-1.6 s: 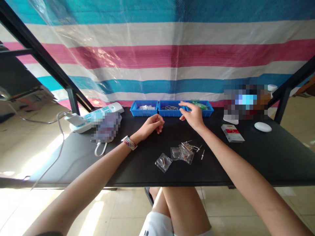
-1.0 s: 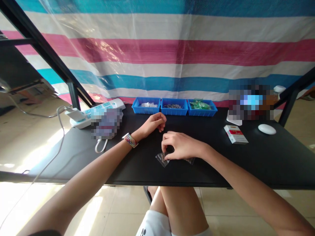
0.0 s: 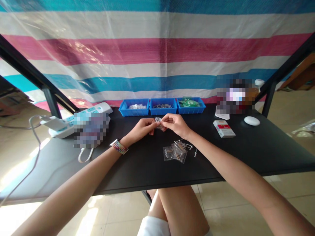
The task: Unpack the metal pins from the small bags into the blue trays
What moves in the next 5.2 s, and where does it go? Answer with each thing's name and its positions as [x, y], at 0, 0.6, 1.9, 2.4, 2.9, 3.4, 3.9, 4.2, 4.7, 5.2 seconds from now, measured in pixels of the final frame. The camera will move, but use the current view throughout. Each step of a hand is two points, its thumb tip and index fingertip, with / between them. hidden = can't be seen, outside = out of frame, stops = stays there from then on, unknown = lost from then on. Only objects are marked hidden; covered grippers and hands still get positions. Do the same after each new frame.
small clear plastic bag: [179, 151] [179, 151] [170, 129] [160, 122] [158, 122] [151, 113] [139, 105] hidden hidden hidden
metal pin: hidden hidden hidden hidden hidden [181, 141] [179, 139] [173, 132] [163, 121] [162, 122]
left hand: [161, 123]/[153, 131] [158, 120]/[157, 126] [145, 112]/[148, 113] [164, 127]/[159, 126] [155, 116]/[158, 130] [150, 114]/[149, 113] [138, 107]/[134, 100] [141, 110]/[138, 101] [159, 121]/[159, 129] [159, 121]/[158, 128]
right hand: [160, 123]/[162, 124] [161, 126]/[158, 127] [168, 125]/[169, 124] [163, 122]/[166, 120] [161, 125]/[162, 124] [170, 126]/[170, 121] [177, 140]/[175, 139] [178, 135]/[173, 135] [166, 121]/[167, 120] [164, 124]/[168, 122]

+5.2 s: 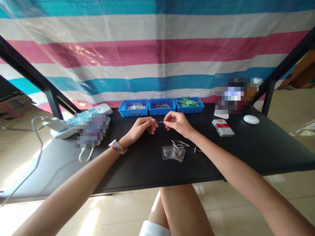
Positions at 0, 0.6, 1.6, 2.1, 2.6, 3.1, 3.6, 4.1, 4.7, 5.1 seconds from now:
metal pin: [200, 151] [200, 151] [195, 142] [161, 124] [160, 123] [161, 123] [161, 99] hidden hidden hidden
metal pin: [195, 149] [195, 149] [195, 149] [195, 149] [195, 149] [195, 149] [195, 149] [194, 150] [189, 145] [181, 136]
right hand: [162, 124]/[166, 122] [162, 117]/[166, 116] [199, 144]/[199, 143] [161, 126]/[164, 124] [162, 125]/[164, 123] [162, 125]/[165, 122] [170, 108]/[169, 104] [196, 150]/[193, 149] [196, 150]/[194, 152] [181, 137]/[181, 134]

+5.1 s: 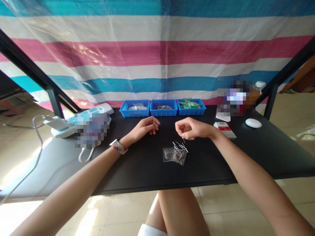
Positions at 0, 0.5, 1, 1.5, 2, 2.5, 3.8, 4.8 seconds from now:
metal pin: [183, 138] [166, 128] [163, 126] [162, 125] [163, 125] hidden hidden hidden
metal pin: hidden hidden hidden [185, 147] [185, 147] [185, 147] [184, 149] [164, 126]
left hand: [158, 127]/[159, 125] [161, 126]/[161, 133] [162, 128]/[159, 131] [160, 123]/[157, 128] [161, 127]/[158, 128] [159, 124]/[158, 126] [159, 126]/[159, 127] [161, 127]/[160, 130]
right hand: [183, 140]/[183, 136] [169, 127]/[172, 125] [167, 126]/[170, 124] [165, 126]/[168, 125] [165, 127]/[169, 126] [173, 116]/[173, 116] [189, 146]/[189, 145] [165, 127]/[168, 125]

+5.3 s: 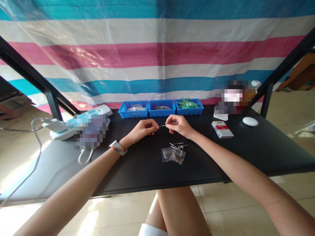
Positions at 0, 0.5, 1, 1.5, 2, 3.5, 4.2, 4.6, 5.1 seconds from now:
metal pin: [162, 126] [166, 103] hidden hidden hidden hidden hidden hidden hidden
metal pin: [179, 144] [179, 144] [179, 144] [169, 128] [162, 127] hidden hidden hidden hidden
metal pin: [173, 146] [173, 146] [173, 146] [173, 146] [173, 146] [173, 146] [174, 144] [170, 134] [163, 126]
right hand: [164, 128]/[168, 125] [174, 110]/[173, 105] [183, 145]/[184, 143] [173, 132]/[176, 130] [163, 128]/[167, 126] [169, 113]/[170, 109] [174, 142]/[171, 143] [173, 137]/[168, 135] [165, 124]/[167, 123]

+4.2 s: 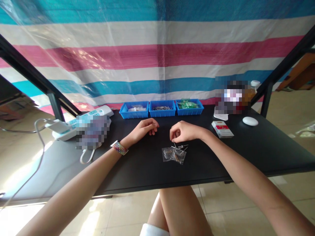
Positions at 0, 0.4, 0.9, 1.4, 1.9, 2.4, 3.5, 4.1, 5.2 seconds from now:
metal pin: [175, 144] [170, 134] [164, 126] [162, 126] [162, 125] [162, 124] [162, 125] hidden hidden
right hand: [174, 142]/[172, 143] [173, 137]/[169, 135] [165, 124]/[167, 123] [164, 125]/[167, 124] [164, 125]/[166, 123] [164, 124]/[166, 123] [164, 125]/[167, 124] [171, 127]/[170, 126] [175, 138]/[176, 136]

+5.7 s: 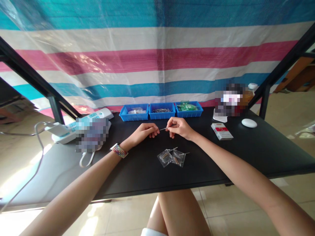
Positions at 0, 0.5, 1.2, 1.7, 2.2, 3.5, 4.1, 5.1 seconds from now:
small clear plastic bag: [165, 158] [165, 158] [165, 158] [165, 158] [164, 160] [160, 128] [150, 118] [139, 110]
metal pin: [174, 149] [174, 149] [174, 149] [174, 149] [174, 149] [174, 149] [174, 149] [165, 137]
left hand: [159, 128]/[159, 134] [160, 130]/[158, 133] [159, 127]/[157, 131] [158, 126]/[157, 130] [157, 127]/[156, 130] [156, 122]/[155, 138] [151, 119]/[151, 117] [147, 118]/[148, 119]
right hand: [167, 130]/[169, 128] [165, 129]/[168, 127] [163, 130]/[167, 128] [166, 123]/[169, 122] [164, 152]/[162, 147] [162, 128]/[163, 129] [168, 132]/[167, 133] [167, 135]/[167, 135]

